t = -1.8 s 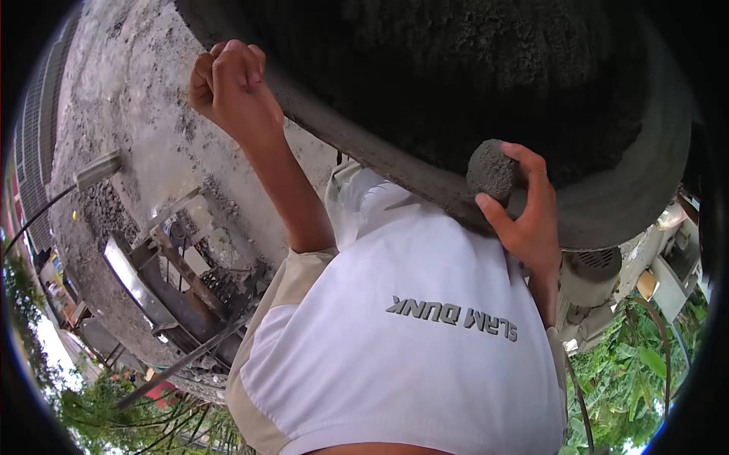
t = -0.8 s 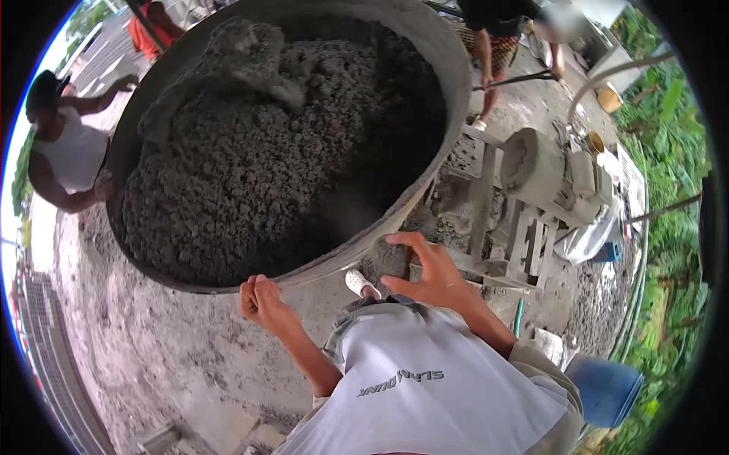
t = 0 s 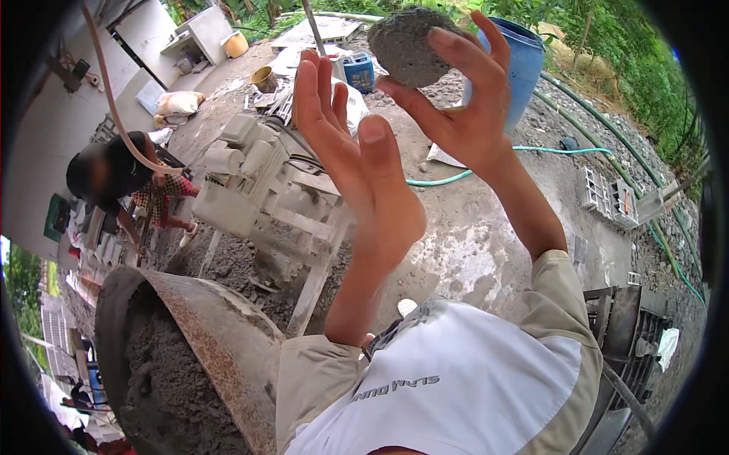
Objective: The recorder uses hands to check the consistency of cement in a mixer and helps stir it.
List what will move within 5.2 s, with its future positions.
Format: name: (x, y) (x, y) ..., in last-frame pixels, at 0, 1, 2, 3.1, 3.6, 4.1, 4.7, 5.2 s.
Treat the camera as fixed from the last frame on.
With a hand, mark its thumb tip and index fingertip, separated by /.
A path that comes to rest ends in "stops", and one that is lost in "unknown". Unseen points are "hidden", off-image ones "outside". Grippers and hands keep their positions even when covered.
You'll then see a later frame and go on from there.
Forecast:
large rounded cement-coated lump: (412, 48) (510, 85) (590, 161) (569, 228) (633, 272) outside hidden hidden
left hand: (368, 116)/(308, 65) (517, 234)/(403, 58) (571, 294)/(479, 78) (553, 367)/(405, 102) (540, 359)/(354, 76) outside (400, 56)/(397, 58) (364, 288)/(367, 284)
right hand: (383, 92)/(423, 41) (491, 117)/(502, 39) (560, 234)/(602, 139) (500, 220)/(597, 327) (526, 350)/(618, 374) outside outside (316, 95)/(317, 102)

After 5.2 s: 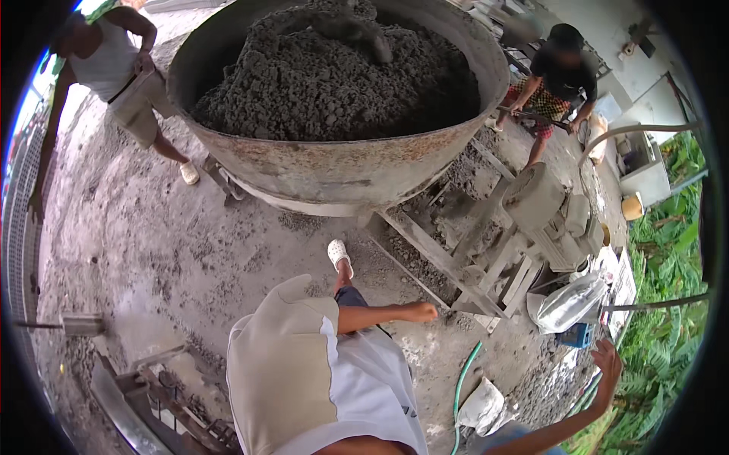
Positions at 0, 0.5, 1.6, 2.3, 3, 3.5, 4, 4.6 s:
round gray cement lump: hidden hidden hidden (318, 98) (327, 108) (358, 123) hidden hidden
left hand: (434, 316)/(434, 317) (259, 231)/(262, 228) (217, 121)/(216, 118) (309, 102)/(319, 83) (324, 115)/(326, 101) (358, 122)/(349, 120) (355, 155)/(351, 156) (352, 161)/(345, 164)
right hand: (616, 348)/(607, 338) (458, 158)/(444, 145) (386, 134)/(384, 134) (387, 137)/(383, 135) (387, 139)/(384, 137) (382, 139)/(383, 134) (378, 132)/(379, 129) (379, 131)/(379, 132)

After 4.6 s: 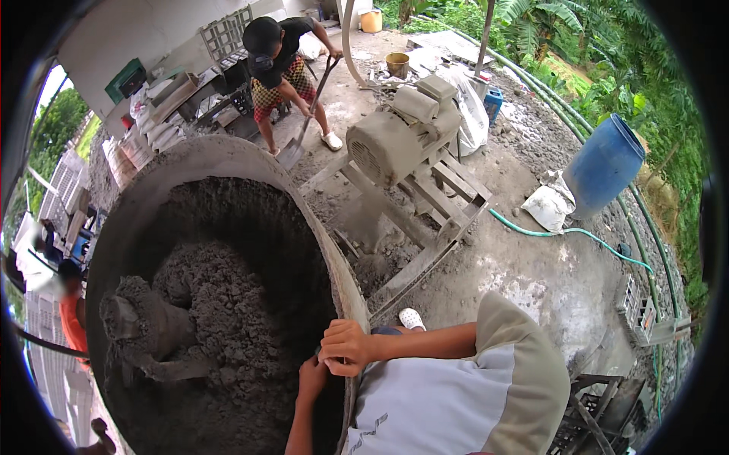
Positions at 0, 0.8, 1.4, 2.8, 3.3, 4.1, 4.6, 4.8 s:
round gray cement lump: hidden hidden (347, 272) (334, 321) (334, 356) (335, 362) (330, 375) (342, 379)
left hand: (329, 359)/(327, 362) (340, 361)/(334, 364) (352, 291)/(332, 288) (309, 342)/(316, 353) (304, 377)/(308, 390) (312, 385)/(313, 387) (306, 389)/(308, 391) (307, 393)/(307, 394)
right hand: (330, 359)/(331, 359) (337, 359)/(333, 360) (360, 305)/(350, 301) (343, 333)/(315, 324) (346, 370)/(337, 358) (339, 376)/(334, 364) (332, 390)/(329, 380) (338, 395)/(335, 385)

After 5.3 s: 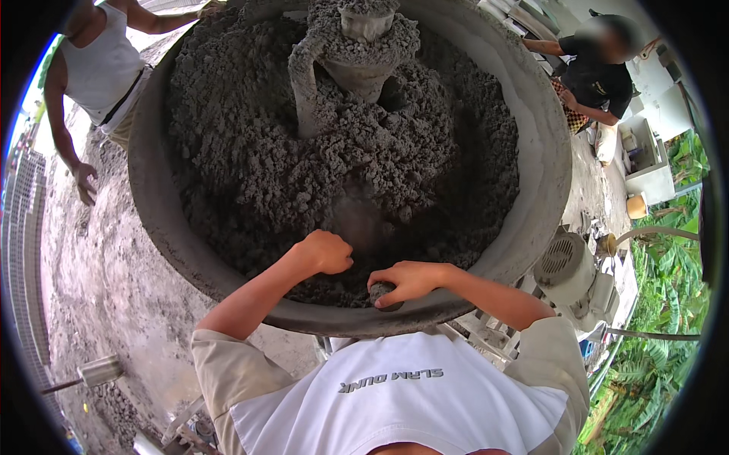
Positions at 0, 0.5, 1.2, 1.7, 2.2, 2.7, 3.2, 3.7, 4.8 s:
round gray cement lump: (385, 295) (331, 266) (268, 253) (364, 272) (428, 275) (430, 269) (411, 269) (422, 266) (416, 265)
left hand: (347, 263)/(338, 259) (301, 216)/(293, 217) (203, 193)/(202, 197) (186, 209)/(185, 214) (207, 204)/(210, 212) (211, 189)/(213, 197) (224, 189)/(223, 189) (343, 253)/(343, 249) (297, 288)/(304, 281)
right hand: (379, 308)/(374, 293) (324, 278)/(326, 268) (256, 269)/(258, 243) (354, 267)/(377, 249) (430, 268)/(450, 258) (428, 260)/(449, 252) (406, 264)/(427, 255) (419, 261)/(449, 253) (407, 255)/(432, 249)

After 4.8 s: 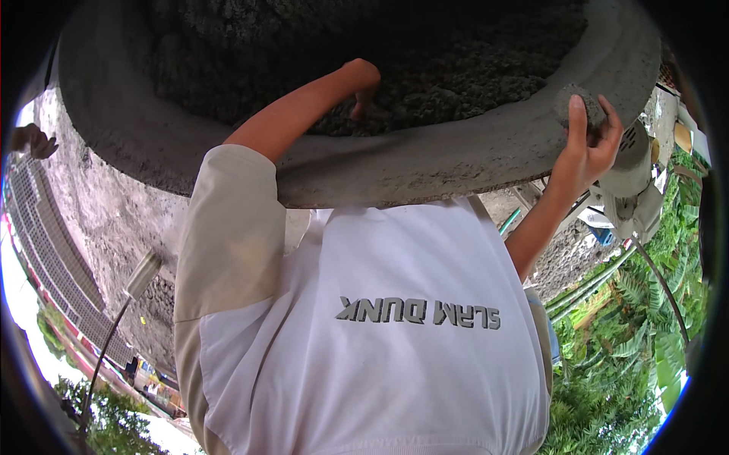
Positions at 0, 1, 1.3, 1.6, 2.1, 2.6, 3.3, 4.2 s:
round gray cement lump: (580, 110) (583, 113) (582, 110) (583, 111) (587, 114) (600, 124) (598, 121) (593, 120)
small crumbly cement clump: hidden hidden hidden hidden (519, 138) outside (288, 154) hidden
left hand: (358, 110)/(363, 99) (456, 103)/(455, 100) (469, 106)/(468, 104) (488, 116)/(486, 112) (517, 149)/(507, 136) outside (290, 161)/(287, 138) (432, 85)/(441, 71)
right hand: (578, 94)/(597, 97) (584, 101)/(600, 101) (583, 99)/(599, 99) (581, 100)/(599, 99) (586, 104)/(607, 103) (597, 114)/(624, 120) (604, 121)/(622, 123) (596, 115)/(615, 116)

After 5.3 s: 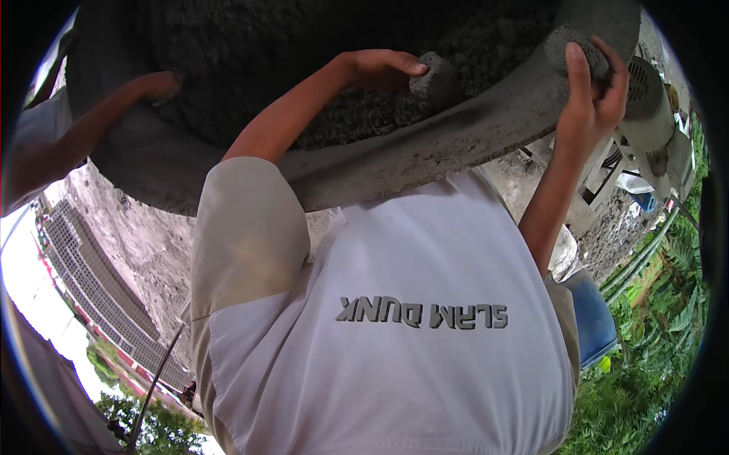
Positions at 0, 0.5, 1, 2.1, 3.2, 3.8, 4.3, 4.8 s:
round gray cement lump: (575, 55) (575, 54) (580, 56) (607, 62) hidden hidden (610, 391) hidden
angular gray cement lump: (434, 80) (468, 95) (467, 93) (553, 78) hidden hidden (634, 386) hidden
left hand: (428, 77)/(436, 82) (477, 96)/(460, 90) (477, 85)/(470, 92) (567, 73)/(549, 77) (517, 178)/(502, 181) (502, 162)/(491, 157) (662, 376)/(664, 358) (572, 214)/(570, 211)
right hand: (574, 44)/(592, 38) (572, 45)/(593, 40) (581, 47)/(600, 42) (614, 61)/(620, 56) (541, 230)/(538, 228) (427, 298)/(417, 295) (576, 418)/(570, 417) (568, 246)/(564, 238)

